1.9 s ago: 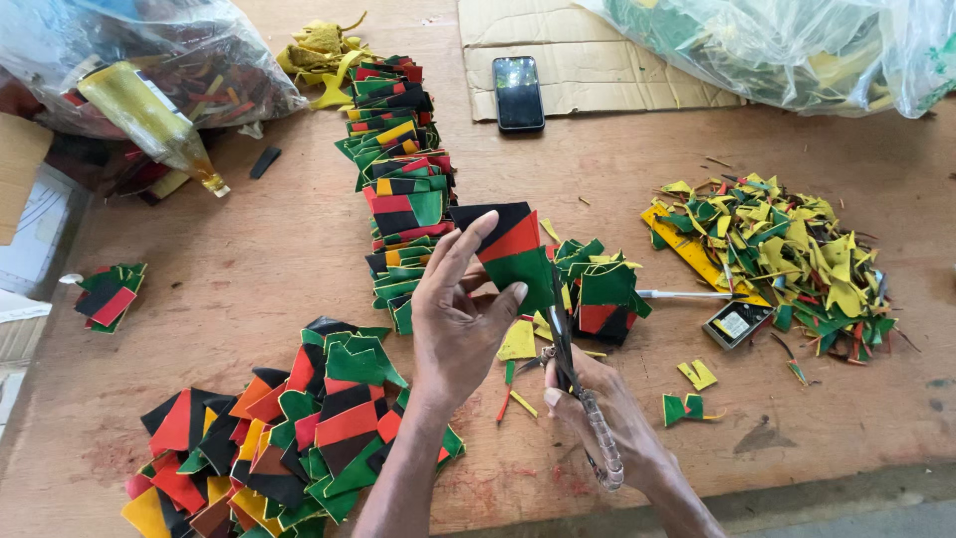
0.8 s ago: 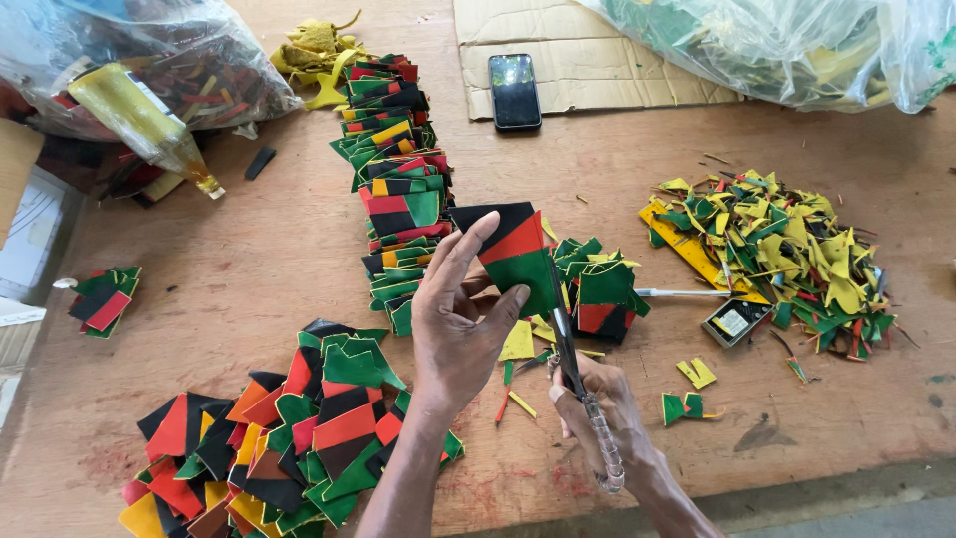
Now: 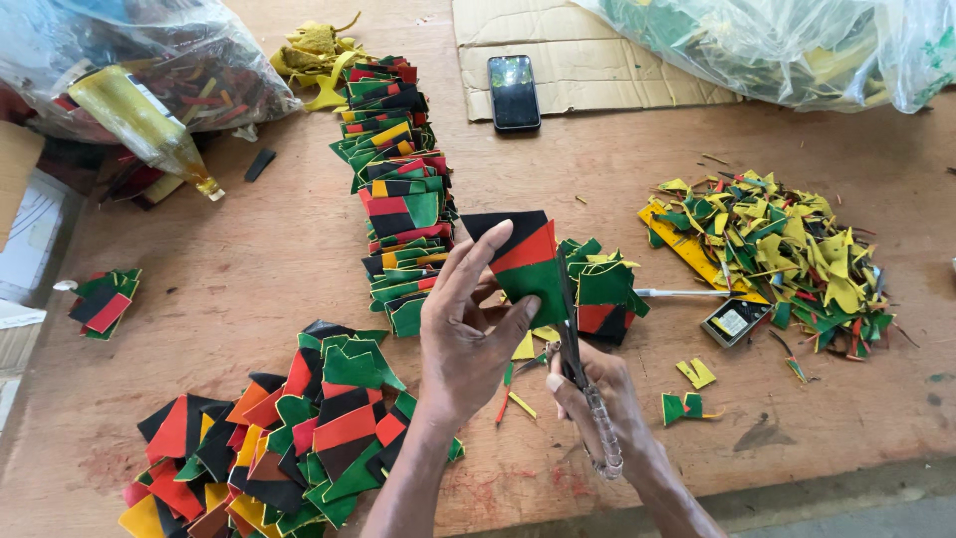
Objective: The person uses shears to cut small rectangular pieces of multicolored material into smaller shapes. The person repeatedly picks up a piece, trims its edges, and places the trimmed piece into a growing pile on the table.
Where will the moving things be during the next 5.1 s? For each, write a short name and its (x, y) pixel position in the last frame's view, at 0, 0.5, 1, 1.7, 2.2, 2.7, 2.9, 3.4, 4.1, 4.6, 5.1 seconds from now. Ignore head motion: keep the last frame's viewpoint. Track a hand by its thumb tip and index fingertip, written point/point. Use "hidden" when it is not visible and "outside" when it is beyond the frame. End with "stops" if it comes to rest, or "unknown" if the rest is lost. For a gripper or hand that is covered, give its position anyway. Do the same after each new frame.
large metal shears with wrapped handles: (577, 368) (582, 370) (577, 369) (591, 365) (600, 365) (609, 354) (602, 358) (612, 353) (659, 351) (653, 352) (630, 386)
black and green piece with orange-red wedge: (523, 263) (532, 269) (531, 276) (550, 289) (561, 302) (464, 286) (440, 318) (426, 317) stops
green, red and black striped piece: (605, 302) (605, 302) (605, 302) (605, 302) (605, 302) (605, 302) (605, 302) (605, 302) (605, 302) (600, 312) (548, 270)
left hand: (539, 305)/(508, 223) (545, 312)/(517, 229) (542, 303)/(525, 238) (562, 318)/(547, 250) (573, 330)/(560, 260) (448, 296)/(461, 229) (426, 340)/(461, 275) (452, 338)/(478, 264) (631, 308)/(616, 247) (599, 352)/(592, 287) (546, 284)/(548, 257)
right hand: (547, 376)/(557, 386) (556, 377)/(564, 390) (551, 381)/(560, 397) (565, 364)/(567, 378) (569, 364)/(570, 367) (581, 361)/(586, 373) (579, 369)/(589, 388) (587, 367)/(592, 381) (624, 356)/(621, 363) (623, 356)/(622, 363) (607, 402)/(609, 407)

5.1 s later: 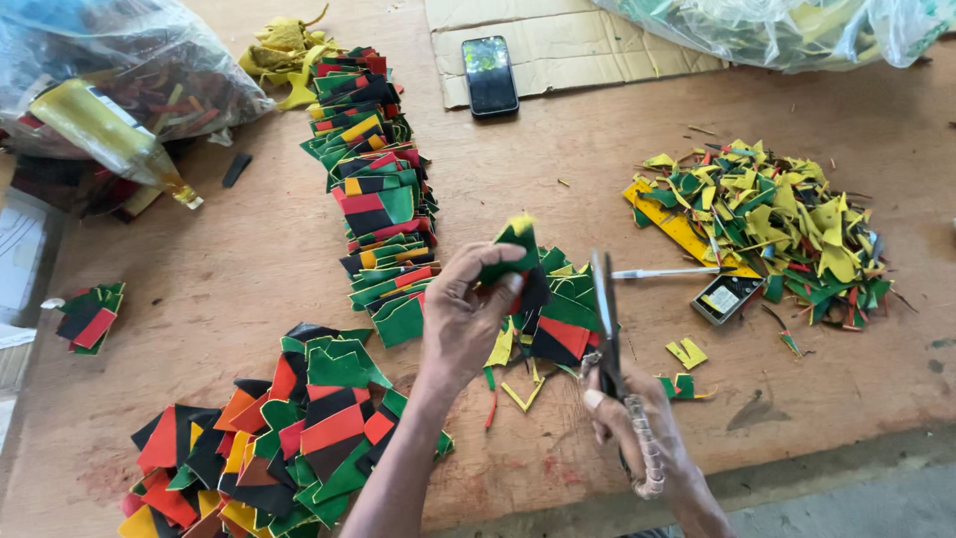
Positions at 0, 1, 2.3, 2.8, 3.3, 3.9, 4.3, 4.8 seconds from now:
large metal shears with wrapped handles: (612, 377) (557, 372) (565, 369) (569, 366) (573, 362) (564, 363) stops
green, red and black striped piece: (512, 266) (485, 264) (492, 265) (503, 272) (511, 275) (508, 275) (511, 285) (507, 289)
left hand: (519, 279)/(519, 252) (516, 298)/(489, 222) (518, 291)/(500, 219) (527, 303)/(510, 229) (535, 306)/(519, 231) (524, 298)/(505, 224) (529, 310)/(510, 231) (528, 317)/(508, 236)
right hand: (590, 394)/(593, 398) (529, 373)/(544, 380) (547, 379)/(555, 395) (543, 375)/(558, 388) (552, 368)/(561, 382) (541, 376)/(552, 391) (537, 369)/(548, 382) (539, 369)/(549, 382)

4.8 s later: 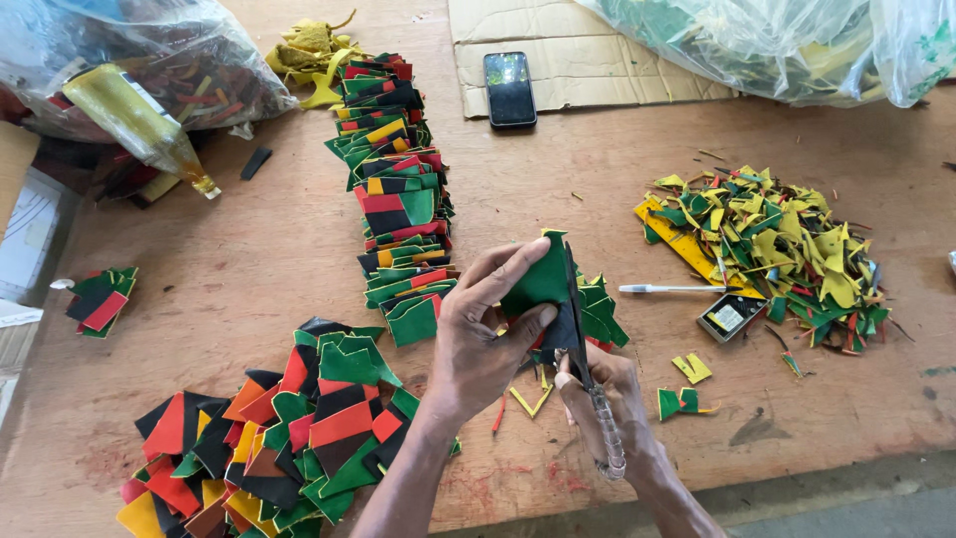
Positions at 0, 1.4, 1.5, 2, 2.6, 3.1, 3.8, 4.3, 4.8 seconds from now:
large metal shears with wrapped handles: (583, 369) (604, 351) (604, 358) (594, 372) (574, 375) stops
green, red and black striped piece: (541, 291) (528, 292) (501, 284) (504, 276) (503, 272) (505, 268) (509, 265) (512, 267) (518, 277)
left hand: (558, 320)/(546, 239) (542, 303)/(535, 281) (527, 289)/(524, 266) (518, 284)/(510, 255) (533, 301)/(523, 257) (536, 294)/(515, 238) (536, 291)/(519, 233) (539, 292)/(520, 235) (544, 308)/(528, 244)
right hand: (558, 373)/(567, 387) (574, 365)/(583, 372) (576, 374)/(593, 368) (573, 389)/(579, 392) (552, 392)/(567, 396) stops

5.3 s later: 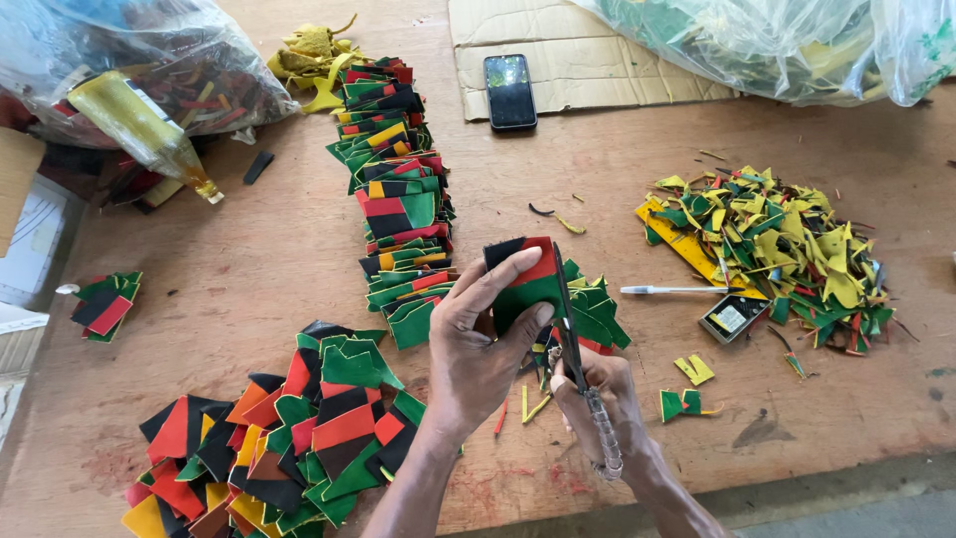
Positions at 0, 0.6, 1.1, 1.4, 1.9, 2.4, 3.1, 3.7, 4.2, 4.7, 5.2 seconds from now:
large metal shears with wrapped handles: (575, 368) (592, 358) (609, 370) (616, 374) (611, 359) (617, 356) (627, 363) (625, 361) (630, 366) stops
green, red and black striped piece: (524, 281) (551, 293) (578, 315) (578, 321) (434, 309) (438, 313) (438, 313) (446, 310) (427, 314) stops
left hand: (553, 313)/(536, 249) (574, 329)/(564, 263) (594, 345)/(594, 288) (574, 338)/(592, 307) (444, 338)/(456, 259) (472, 351)/(515, 273) (506, 381)/(513, 330) (449, 348)/(461, 282) (483, 340)/(505, 277) (587, 354)/(584, 283) (572, 355)/(581, 330)
right hand: (555, 373)/(562, 391) (561, 362)/(571, 376) (582, 377)/(583, 387) (589, 380)/(595, 407) (589, 372)/(592, 391) (596, 368)/(602, 393) (601, 376)/(599, 393) (601, 373)/(601, 392) (603, 375)/(606, 399) (609, 373)/(607, 384) (607, 375)/(603, 382)

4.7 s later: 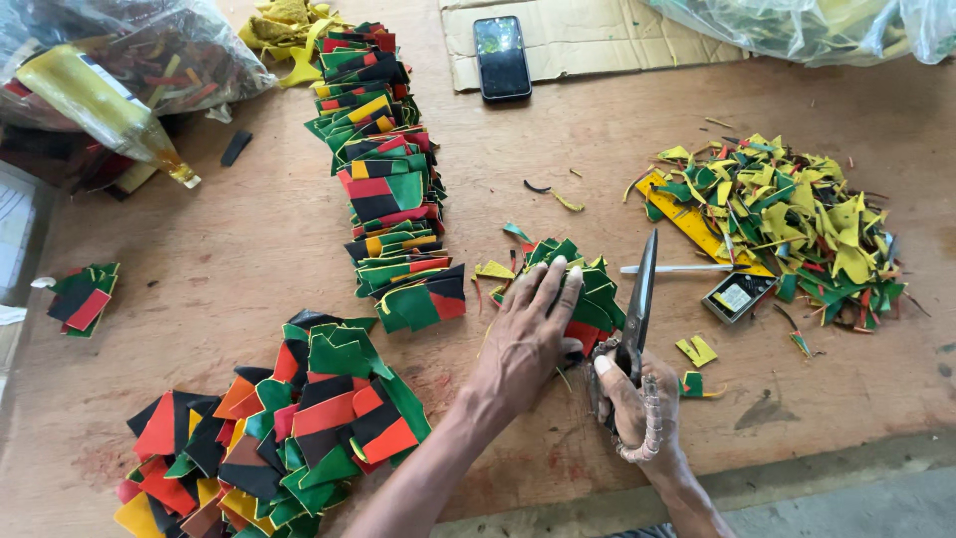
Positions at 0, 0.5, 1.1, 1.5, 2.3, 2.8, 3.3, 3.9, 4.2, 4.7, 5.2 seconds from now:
large metal shears with wrapped handles: (629, 351) (626, 350) (622, 351) (597, 360) (565, 374) (570, 377) (568, 375) (572, 366) (572, 366) (570, 361) (577, 355)
red-banded piece with curved green end and black end: (581, 320) (568, 314) (516, 294) (511, 274) (509, 271) (512, 274) (511, 274) (523, 280) (522, 283) (524, 287) (533, 302)
left hand: (579, 343)/(575, 269) (562, 344)/(572, 318) (531, 312)/(522, 283) (526, 295)/(517, 258) (531, 302)/(515, 243) (529, 308)/(519, 248) (530, 306)/(519, 248) (541, 318)/(524, 245) (544, 319)/(527, 246) (541, 320)/(526, 251) (555, 337)/(546, 266)
right hand: (601, 362)/(600, 372) (599, 363)/(596, 370) (592, 363)/(593, 374) (573, 377)/(577, 383) (541, 386)/(558, 396) (546, 388)/(554, 400) (548, 386)/(555, 404) (544, 372)/(554, 387) (548, 375)/(557, 387) (544, 376)/(546, 385) (551, 367)/(552, 380)

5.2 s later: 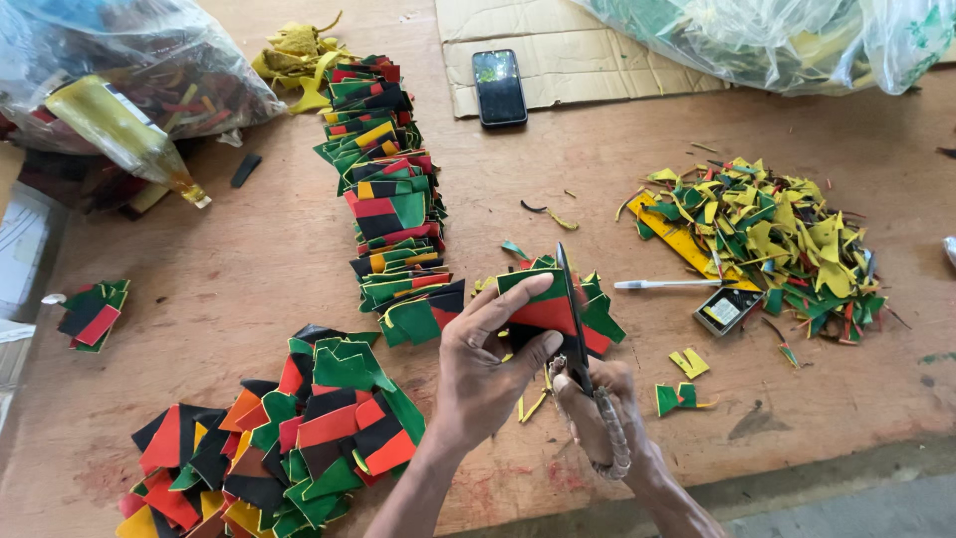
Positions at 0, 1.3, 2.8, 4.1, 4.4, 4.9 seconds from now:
red-banded piece with curved green end and black end: (538, 312) (502, 271) (508, 269) (524, 283) (523, 286) (531, 303)
left hand: (561, 344)/(552, 277) (517, 300)/(506, 262) (525, 302)/(513, 255) (540, 318)/(529, 268) (539, 320)/(526, 268) (551, 331)/(538, 270)
right hand: (555, 377)/(555, 390) (536, 388)/(550, 396) (541, 381)/(550, 395) (550, 372)/(552, 385) stops

